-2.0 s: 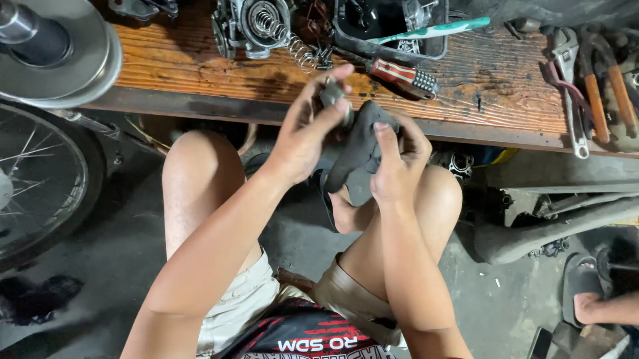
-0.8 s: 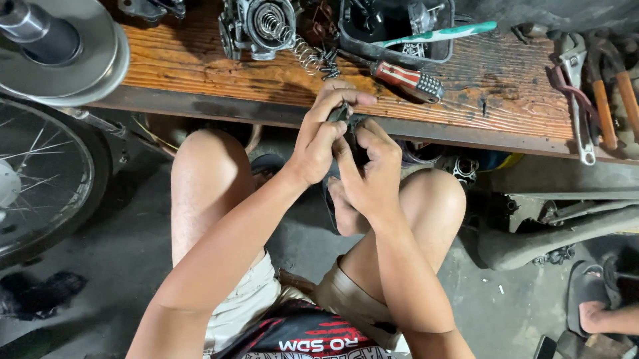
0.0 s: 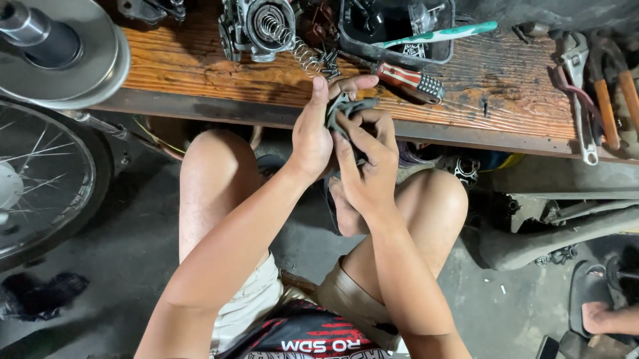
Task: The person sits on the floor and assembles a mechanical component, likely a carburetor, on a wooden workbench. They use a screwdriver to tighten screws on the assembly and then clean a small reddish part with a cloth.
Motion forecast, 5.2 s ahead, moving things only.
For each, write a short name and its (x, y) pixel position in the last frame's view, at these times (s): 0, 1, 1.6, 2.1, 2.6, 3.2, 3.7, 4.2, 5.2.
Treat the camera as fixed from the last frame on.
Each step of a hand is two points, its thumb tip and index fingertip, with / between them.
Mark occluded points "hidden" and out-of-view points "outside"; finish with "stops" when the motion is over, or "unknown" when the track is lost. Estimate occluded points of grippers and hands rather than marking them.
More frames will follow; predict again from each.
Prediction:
gray cloth: (349, 115) (346, 121) (368, 152) (345, 126) (350, 152) (355, 146) (327, 113) (276, 120) hidden
round metal carburetor cap: (335, 108) (330, 111) (332, 119) (338, 111) (340, 115) (332, 132) hidden hidden hidden
left hand: (315, 75)/(373, 80) (305, 76)/(366, 90) (306, 70)/(360, 89) (316, 84)/(369, 87) (319, 83)/(377, 100) (334, 100)/(364, 106) (313, 106)/(322, 105) (262, 138)/(254, 97) unknown
right hand: (340, 133)/(335, 115) (329, 144)/(326, 124) (408, 128)/(417, 116) (342, 140)/(345, 143) (361, 132)/(359, 135) (377, 116)/(384, 112) (320, 144)/(337, 108) (282, 128)/(285, 113) (255, 140)/(253, 108)

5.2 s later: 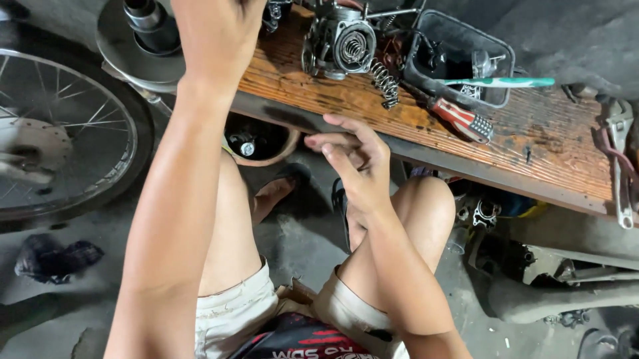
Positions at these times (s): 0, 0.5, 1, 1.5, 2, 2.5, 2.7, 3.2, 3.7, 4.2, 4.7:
round metal carburetor cap: hidden (341, 132) (386, 132) (398, 99) (383, 73) (367, 51) (381, 58) (367, 46) (357, 42) (355, 38) (351, 40)
carburetor body: (339, 43) (339, 43) (339, 43) (339, 43) (349, 38) (345, 26) (350, 31) (348, 29) (341, 26) stops
long coil spring: (375, 68) (375, 68) (375, 68) (375, 68) (375, 68) (355, 32) (359, 37) hidden hidden hidden hidden
right hand: (322, 147)/(325, 118) (345, 148)/(356, 128) (373, 145)/(410, 124) (376, 113)/(424, 90) (365, 84)/(404, 59) (350, 65)/(388, 39) (364, 71)/(401, 47) (353, 60)/(386, 31) (346, 56)/(375, 27) (351, 52)/(372, 21) (352, 56)/(370, 26)

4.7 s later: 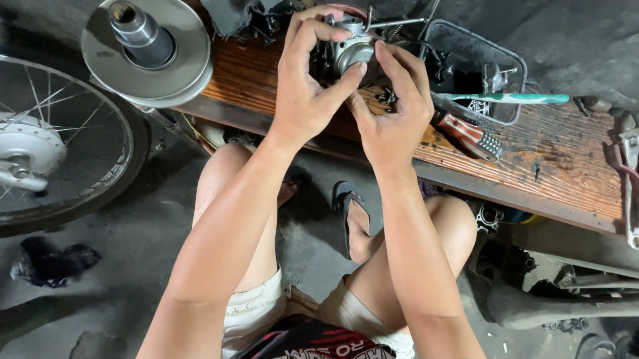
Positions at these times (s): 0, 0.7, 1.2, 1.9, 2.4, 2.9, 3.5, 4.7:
carburetor body: (343, 42) (347, 48) (343, 52) (337, 59) (337, 57) (340, 54) (343, 50) (343, 44)
left hand: (359, 64)/(343, 42) (357, 69)/(340, 48) (357, 64)/(328, 3) (353, 63)/(329, 14) (355, 66)/(325, 7) unknown
right hand: (357, 75)/(377, 46) (362, 93)/(368, 87) (342, 139)/(342, 128) (404, 155)/(398, 151) (397, 131)/(396, 127) (404, 129)/(398, 126) (411, 118)/(407, 100) (379, 48)/(379, 45)

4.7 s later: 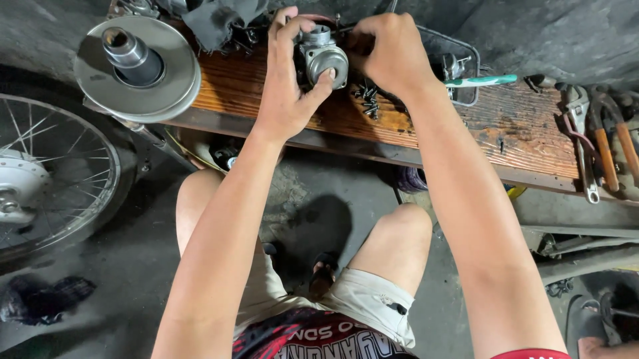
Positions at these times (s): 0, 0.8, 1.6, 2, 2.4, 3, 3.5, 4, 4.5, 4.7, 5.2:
small screw: hidden hidden hidden (357, 81) (348, 87) stops
right hand: (348, 51)/(347, 48) (382, 63)/(386, 56) (391, 72)/(391, 53) (369, 80)/(364, 74) (352, 88)/(347, 93) (347, 88)/(344, 84) (346, 95)/(344, 84) (339, 100)/(342, 100) (427, 125)/(421, 127) (439, 127)/(435, 127) (439, 136)/(464, 120)

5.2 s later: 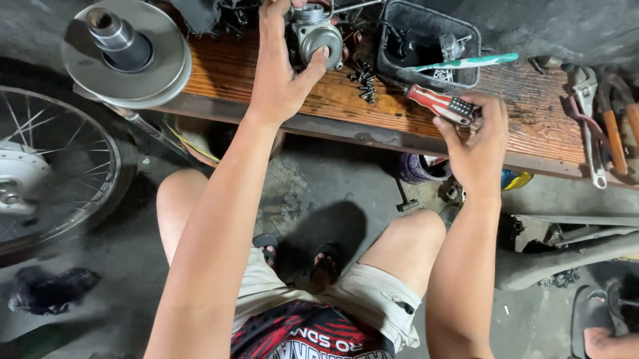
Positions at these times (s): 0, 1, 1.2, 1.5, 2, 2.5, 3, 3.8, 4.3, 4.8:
round metal carburetor cap: (321, 47) (321, 47) (321, 48) (321, 48) (330, 52) (333, 49) (370, 69) (357, 56) stops
carburetor body: (310, 27) (308, 29) (307, 29) (308, 29) (316, 34) (312, 36) (350, 53) (337, 42) stops
stars-and-stripes screwdriver: (435, 102) (398, 120) (394, 120) (393, 117) (411, 109) (424, 98) (450, 106) (442, 105) (453, 97) (460, 102)
left hand: (324, 48)/(300, 2) (328, 46)/outside (328, 47)/outside (329, 48)/outside (336, 59)/(307, 13) (336, 57)/(306, 23) (375, 73)/(351, 41) (363, 59)/(334, 31) (364, 59)/(339, 23) (365, 60)/(339, 28)
right hand: (439, 118)/(464, 101) (400, 136)/(428, 120) (391, 134)/(423, 120) (393, 136)/(418, 120) (428, 111)/(436, 114) (433, 108)/(442, 97) (476, 99)/(465, 111) (444, 122)/(452, 114) (452, 102)/(467, 90) (476, 106)/(479, 99)

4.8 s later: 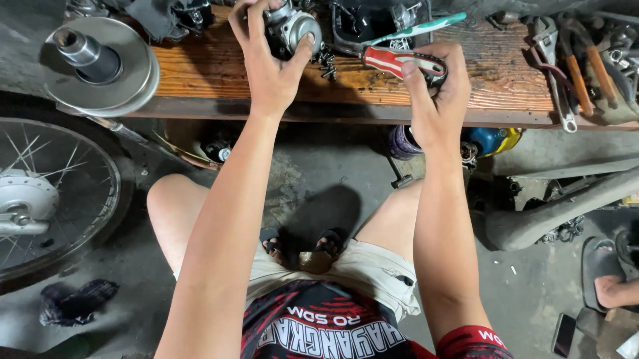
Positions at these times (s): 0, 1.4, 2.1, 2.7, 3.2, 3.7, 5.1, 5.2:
carburetor body: (284, 23) (285, 25) (285, 26) (292, 30) (291, 27) (289, 25) (294, 31) (294, 31)
left hand: (310, 38)/(280, 11) (311, 40)/outside (312, 39)/outside (321, 44)/(290, 18) (318, 40)/(289, 14) (315, 41)/(287, 14) (320, 43)/(291, 18) (321, 43)/(291, 19)
right hand: (410, 64)/(417, 58) (406, 53)/(413, 57) (417, 47)/(419, 67) (426, 46)/(424, 75) (419, 51)/(425, 58) (410, 46)/(414, 55) (410, 52)/(411, 52) (412, 50)/(410, 50)

